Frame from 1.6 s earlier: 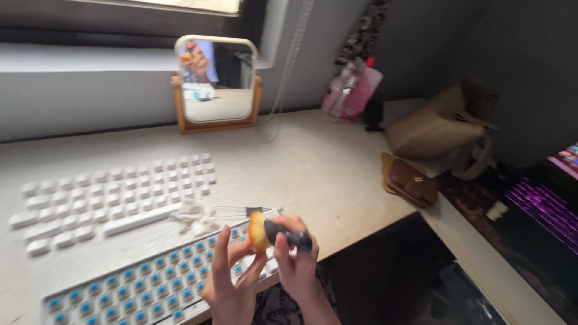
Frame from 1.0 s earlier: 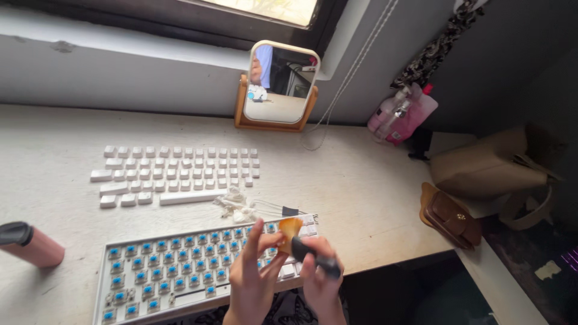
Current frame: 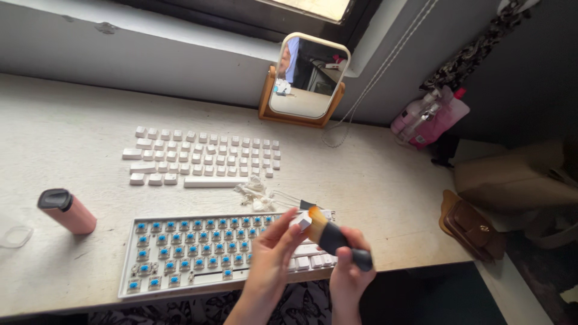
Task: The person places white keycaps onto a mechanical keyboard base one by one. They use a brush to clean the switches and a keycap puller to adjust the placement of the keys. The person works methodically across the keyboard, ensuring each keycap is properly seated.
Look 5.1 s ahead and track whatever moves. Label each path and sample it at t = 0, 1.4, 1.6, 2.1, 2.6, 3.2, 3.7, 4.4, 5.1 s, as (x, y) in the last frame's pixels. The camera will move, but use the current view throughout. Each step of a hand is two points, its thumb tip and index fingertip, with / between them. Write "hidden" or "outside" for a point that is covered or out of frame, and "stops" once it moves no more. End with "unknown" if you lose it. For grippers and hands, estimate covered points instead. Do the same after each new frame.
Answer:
black brush with orange bristles: (332, 237) (351, 208) (347, 202) (339, 207) (339, 209) (339, 206) (329, 203) (339, 204) (336, 209)
wide white keycap: (303, 221) (306, 209) (309, 210) (311, 211) (311, 211) (311, 210) (310, 213) (309, 209) (306, 209)
left hand: (298, 227)/(298, 210) (304, 218)/(300, 205) (308, 217)/(304, 204) (303, 223)/(307, 206) (300, 225)/(309, 207) (296, 228)/(307, 208) (299, 228)/(304, 212) (300, 221)/(305, 205) (300, 224)/(304, 211)
right hand: (336, 246)/(340, 229) (356, 222)/(359, 200) (347, 215)/(351, 192) (338, 220)/(343, 196) (339, 222)/(342, 199) (338, 220)/(342, 195) (328, 216)/(331, 195) (329, 215)/(328, 207) (322, 217)/(321, 215)

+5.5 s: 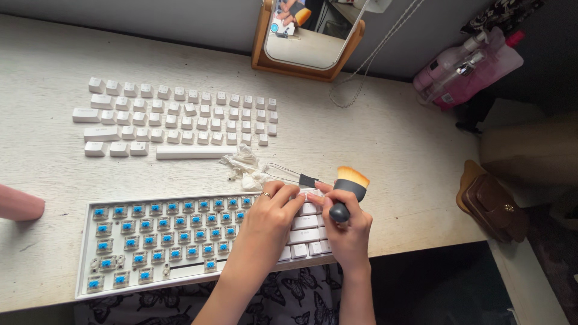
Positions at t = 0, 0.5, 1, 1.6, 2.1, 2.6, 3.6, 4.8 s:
black brush with orange bristles: (348, 191) (350, 193) (348, 193) (358, 198) (351, 227) (409, 214) (407, 208) (389, 212)
crumpled white tissue: (245, 167) (245, 167) (245, 167) (245, 167) (245, 167) (264, 168) (349, 169) (343, 157)
left hand: (290, 214)/(300, 196) (293, 210)/(301, 192) (293, 211)/(300, 196) (275, 235)/(270, 207) (256, 246)/(250, 216) (256, 175)/(254, 172) (350, 154)/(343, 149) (311, 214)/(315, 201)
right hand: (324, 199)/(325, 195) (331, 201)/(331, 199) (328, 202)/(328, 199) (333, 209)/(337, 209) (321, 236)/(326, 230) (377, 217)/(381, 223) (380, 206)/(383, 212) (417, 241)/(391, 205)

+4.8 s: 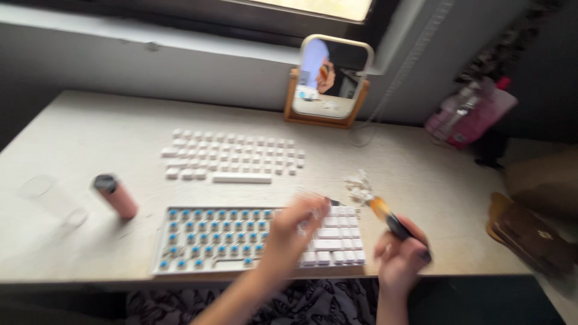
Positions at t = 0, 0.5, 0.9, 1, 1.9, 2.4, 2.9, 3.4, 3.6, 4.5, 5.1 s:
black brush with orange bristles: (396, 226) (328, 315) (297, 317) (316, 290) (315, 274) (302, 273) (337, 210) (333, 186) (333, 189) (336, 189) (338, 189)
small white keycap: hidden hidden hidden (278, 299) (290, 260) (295, 241) (281, 210) (309, 208) (311, 213) stops
left hand: (323, 221)/(325, 210) (284, 308)/(273, 293) (286, 309)/(254, 265) (283, 306)/(245, 260) (290, 249)/(307, 235) (287, 248)/(300, 233) (282, 221)/(281, 204) (310, 225)/(308, 215) (309, 221)/(309, 212) (314, 220)/(310, 215) (314, 220)/(312, 213)
right hand: (422, 248)/(399, 222) outside/(322, 298) (310, 309)/(314, 291) (319, 299)/(321, 278) (324, 278)/(324, 255) (317, 275)/(319, 264) (338, 221)/(344, 197) (322, 211)/(320, 205) (313, 218)/(325, 216) (316, 211)/(324, 209) (318, 209)/(324, 209)

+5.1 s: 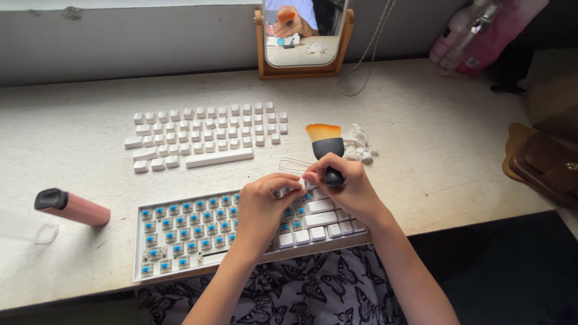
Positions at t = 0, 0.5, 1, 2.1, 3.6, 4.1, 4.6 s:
black brush with orange bristles: (328, 151) (335, 151) (338, 151) (339, 148) (338, 154) (348, 152) (359, 150)
left hand: (304, 192)/(301, 184) (304, 191)/(304, 184) (303, 192)/(305, 185) (301, 191)/(302, 183) (296, 195)/(295, 193) (275, 172)/(277, 169) (267, 105)/(274, 99)
right hand: (308, 178)/(314, 176) (312, 175)/(317, 175) (318, 169)/(324, 171) (319, 165)/(325, 170) (316, 174)/(320, 178) (325, 166)/(326, 174) (345, 162)/(341, 147)

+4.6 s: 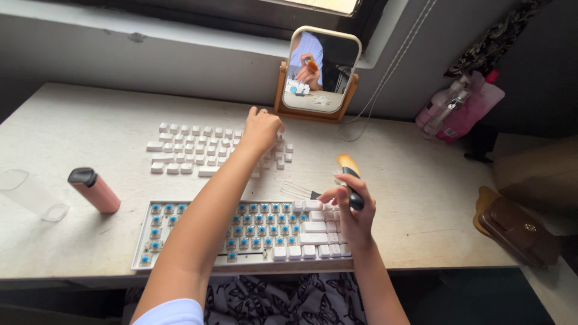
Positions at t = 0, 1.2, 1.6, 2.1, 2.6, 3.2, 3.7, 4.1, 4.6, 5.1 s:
black brush with orange bristles: (351, 181) (302, 265) (305, 287) (302, 298) (293, 298) (349, 182) (333, 193) stops
small white keycap: (279, 134) hidden (273, 259) (274, 266) (278, 262) (279, 199) (287, 203) stops
left hand: (274, 136)/(281, 132) (265, 260)/(275, 241) (279, 277)/(264, 246) (282, 289)/(229, 256) (281, 289)/(243, 264) (279, 208)/(277, 192) (286, 210)/(286, 199) (286, 209)/(287, 200) (282, 210)/(287, 202) (276, 216)/(286, 202)
right hand: (339, 189)/(337, 177) (302, 274)/(299, 256) (310, 304)/(302, 288) (291, 323)/(288, 307) (281, 317)/(282, 305) (340, 199)/(338, 186) (320, 205)/(321, 195) stops

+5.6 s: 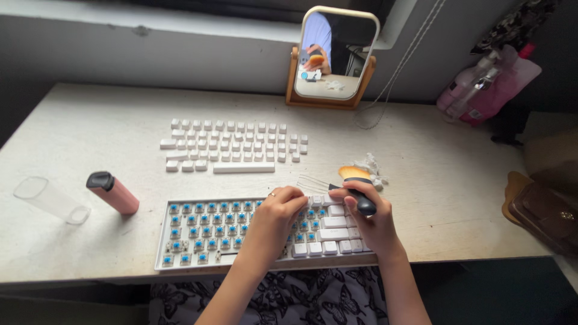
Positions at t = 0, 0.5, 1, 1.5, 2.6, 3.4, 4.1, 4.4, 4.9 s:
black brush with orange bristles: (359, 187) (360, 189) (361, 186) (358, 186) (329, 264) (332, 287) (347, 271) (344, 289) (367, 189)
small white keycap: (283, 128) (283, 128) hidden hidden (288, 249) (295, 255) (300, 257) (305, 260) (327, 207)
left hand: (303, 209)/(305, 201) (311, 189)/(308, 184) (300, 134)/(301, 136) (302, 135)/(303, 136) (279, 258)/(290, 240) (301, 273)/(296, 250) (305, 271)/(297, 250) (310, 273)/(304, 253) (326, 214)/(327, 203)
right hand: (344, 200)/(344, 187) (347, 201)/(346, 189) (346, 199)/(346, 188) (344, 197)/(344, 185) (320, 270)/(327, 246) (328, 303)/(327, 270) (339, 276)/(343, 251) (347, 306)/(337, 271) (366, 195)/(365, 177)

